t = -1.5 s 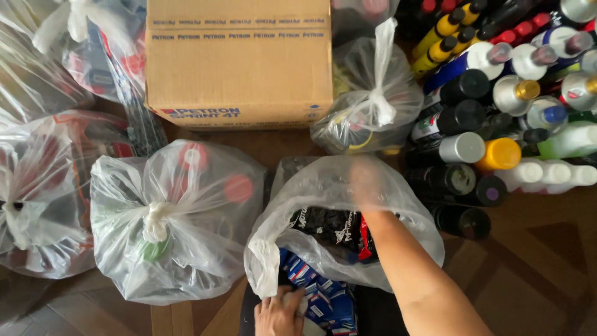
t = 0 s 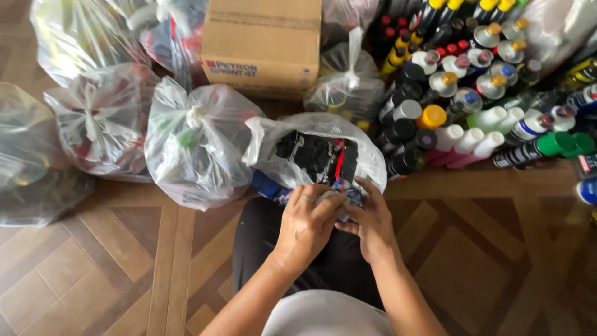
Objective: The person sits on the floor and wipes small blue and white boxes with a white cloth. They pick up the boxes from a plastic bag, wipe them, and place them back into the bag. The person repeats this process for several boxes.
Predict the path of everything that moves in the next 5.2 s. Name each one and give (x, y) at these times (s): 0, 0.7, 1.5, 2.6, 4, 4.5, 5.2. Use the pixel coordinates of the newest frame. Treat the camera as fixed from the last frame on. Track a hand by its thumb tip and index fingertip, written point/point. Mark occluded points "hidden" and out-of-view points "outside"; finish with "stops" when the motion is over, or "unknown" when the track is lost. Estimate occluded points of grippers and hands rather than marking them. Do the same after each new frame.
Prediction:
white cloth: (328, 198) (336, 192) (322, 187) (329, 192) (317, 202) (294, 209) (300, 208)
small blue and white box: (348, 194) (354, 206) (340, 210) (339, 217) (339, 213) (310, 211) (315, 209)
left hand: (345, 203)/(345, 196) (350, 199)/(347, 192) (335, 196)/(333, 186) (337, 196)/(337, 187) (324, 203)/(323, 192) (312, 215)/(302, 201) (300, 226)/(305, 213)
right hand: (346, 206)/(354, 181) (328, 223)/(344, 188) (323, 231)/(335, 191) (324, 246)/(333, 195) (355, 206)/(339, 206) (309, 222)/(315, 196) (351, 129)/(354, 129)

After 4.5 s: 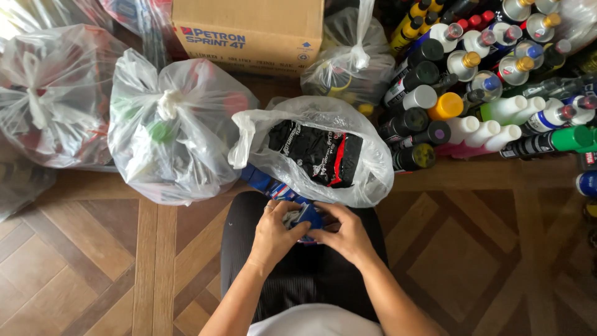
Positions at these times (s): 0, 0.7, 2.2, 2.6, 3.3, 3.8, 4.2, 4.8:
white cloth: (292, 218) (298, 214) (322, 190) (340, 221) (358, 279) (335, 255) (331, 243) (306, 217)
small blue and white box: hidden hidden (336, 205) (358, 226) (363, 252) (354, 266) (346, 259) (326, 236)
left hand: (312, 226)/(300, 209) (298, 235)/(303, 220) (331, 214)/(337, 182) (350, 237)/(364, 222) (363, 295)/(384, 289) (350, 273)/(360, 267) (345, 261)/(348, 249) (312, 221)/(316, 204)
right hand: (308, 233)/(315, 203) (355, 117)/(358, 116) (346, 203)/(330, 185) (381, 222)/(355, 214) (337, 291)/(350, 221) (337, 300)/(349, 229) (334, 291)/(351, 212) (321, 263)/(337, 224)

